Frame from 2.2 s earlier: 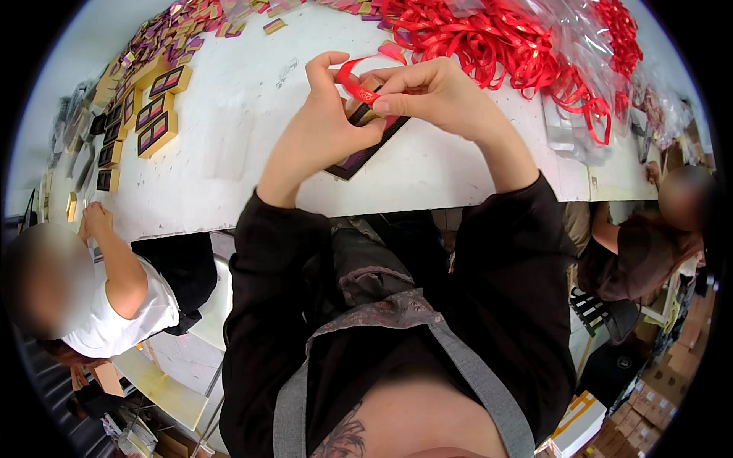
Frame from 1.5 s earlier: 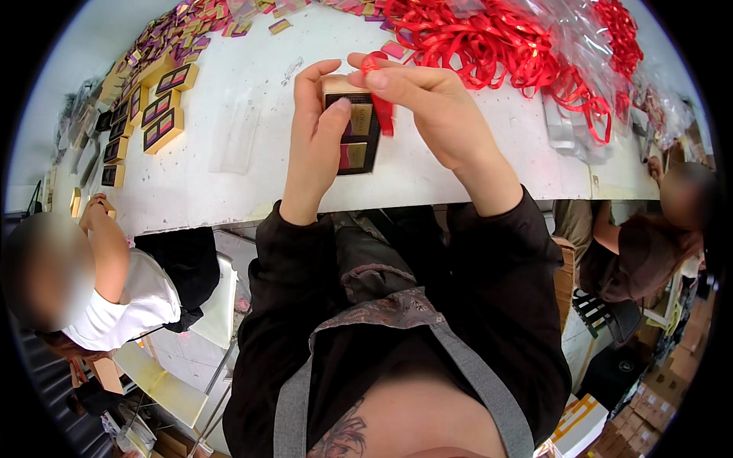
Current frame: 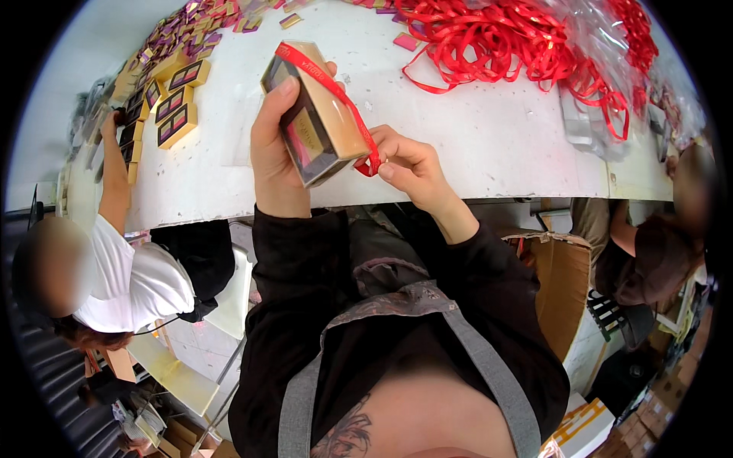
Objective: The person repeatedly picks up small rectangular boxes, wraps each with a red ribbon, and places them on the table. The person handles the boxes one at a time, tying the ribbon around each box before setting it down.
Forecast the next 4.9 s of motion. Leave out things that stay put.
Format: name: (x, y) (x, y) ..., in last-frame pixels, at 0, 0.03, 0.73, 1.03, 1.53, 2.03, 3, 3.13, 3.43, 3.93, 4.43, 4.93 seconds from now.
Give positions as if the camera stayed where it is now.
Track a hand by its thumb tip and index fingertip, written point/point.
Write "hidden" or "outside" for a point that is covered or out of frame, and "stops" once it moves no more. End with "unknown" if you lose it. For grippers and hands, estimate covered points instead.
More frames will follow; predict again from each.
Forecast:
gold chocolate box: (315, 117) (319, 111) (326, 98) (331, 126) (365, 149) (524, 261) hidden hidden hidden hidden hidden hidden
red ribbon loop: (341, 97) (337, 82) (364, 125) (334, 98) (362, 103) hidden hidden hidden hidden hidden hidden hidden
gold chocolate box: (176, 126) (176, 126) (176, 126) (176, 126) (176, 126) (176, 126) (177, 124) (223, 117) (275, 102) (319, 89) (381, 138) (378, 113)
clear plastic sleeve: (243, 133) (243, 133) (243, 133) (243, 133) (243, 133) (252, 119) (320, 106) (306, 104) (315, 157) (261, 173) (319, 155) (336, 143)
left hand: (291, 77)/(314, 61) (292, 75)/(312, 59) (325, 77)/(270, 81) (336, 106)/(265, 89) (372, 134)/(348, 93) (272, 122)/(231, 106) (209, 106)/(182, 107) (237, 103)/(218, 103) (308, 180)/(293, 131) (264, 187)/(237, 143) (321, 184)/(324, 120) (351, 156)/(351, 97)
right hand: (379, 167)/(370, 163) (378, 166)/(368, 162) (388, 125)/(376, 132) (385, 142)/(389, 114) (396, 177)/(386, 122) (534, 256)/(526, 237) (358, 119)/(334, 77) (357, 122)/(333, 79) (343, 162)/(308, 117) (338, 112)/(321, 71) (412, 156)/(387, 101) (394, 109)/(403, 67)

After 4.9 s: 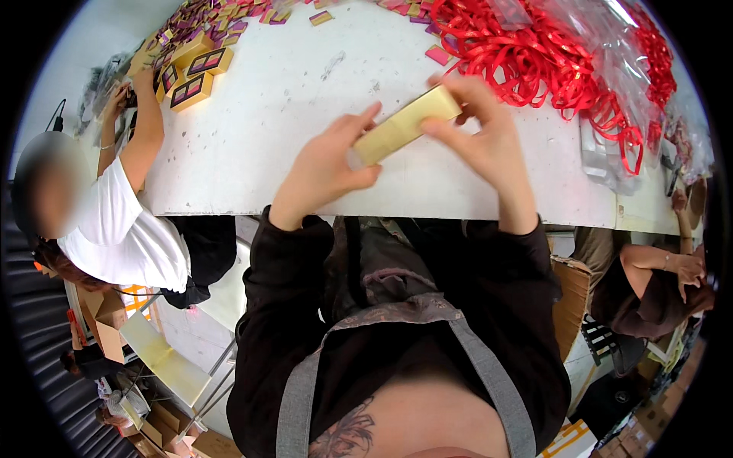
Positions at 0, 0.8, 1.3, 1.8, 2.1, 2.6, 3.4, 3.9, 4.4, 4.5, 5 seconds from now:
gold chocolate box: (405, 126) (401, 160) (391, 174) (383, 187) (331, 98) (325, 76) stops
clear plastic sleeve: (361, 152) (399, 161) (390, 172) (383, 184) (330, 98) (322, 76) stops
gold chocolate box: (191, 92) (191, 92) (191, 92) (191, 92) (191, 92) (191, 92) (210, 114) (104, 156) (145, 235) (158, 263) (146, 249)
clear plastic sleeve: hidden hidden hidden hidden outside outside (164, 178) (121, 194) (142, 231) (154, 253) (144, 245)
left hand: (374, 168)/(380, 107) (390, 144)/(380, 109) (387, 148)/(371, 123) (378, 154)/(372, 134) (334, 95)/(311, 69) (316, 169)/(270, 140) (175, 177)/(145, 171) (136, 214)/(110, 162) (125, 202)/(160, 170) (141, 218)/(163, 182) (136, 207)/(146, 186)
right hand: (425, 126)/(438, 84) (404, 134)/(411, 117) (394, 122)/(394, 118) (400, 165)/(391, 140) (471, 11)/outside (438, 34)/(454, 19) (228, 126)/(203, 115) (112, 163)/(91, 148) (126, 208)/(125, 182) (142, 215)/(144, 194) (141, 174)/(154, 157)

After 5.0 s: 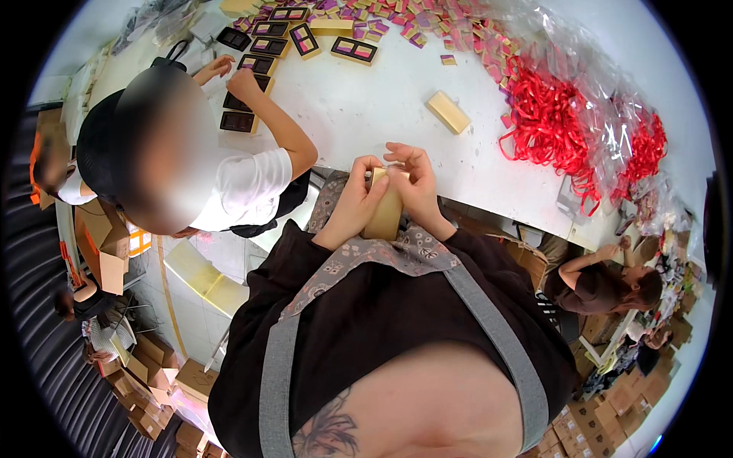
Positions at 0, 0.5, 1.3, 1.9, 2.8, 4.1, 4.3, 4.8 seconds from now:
gold chocolate box: (384, 205) (388, 207) (421, 190) (421, 96) stops
clear plastic sleeve: (384, 203) (388, 205) (420, 191) (421, 96) stops
gold chocolate box: (354, 50) (354, 50) (354, 50) (354, 50) (372, 97) (404, 188) (400, 196) (394, 210)
clear plastic sleeve: hidden hidden hidden (463, 37) (336, 142) (397, 204) (400, 197) (393, 207)
left hand: (384, 181)/(379, 166) (389, 184)/(375, 157) (421, 166)/(412, 145) (435, 128)/(424, 105) (360, 153)/(324, 124) (412, 215)/(410, 181) (402, 208)/(384, 168) (384, 195)/(369, 164)
right hand: (393, 164)/(395, 153) (392, 162)/(391, 163) (436, 154)/(425, 152) (451, 51)/(472, 43) (402, 110)/(374, 81) (409, 150)/(409, 149) (405, 180)/(401, 159) (400, 183)/(395, 164)

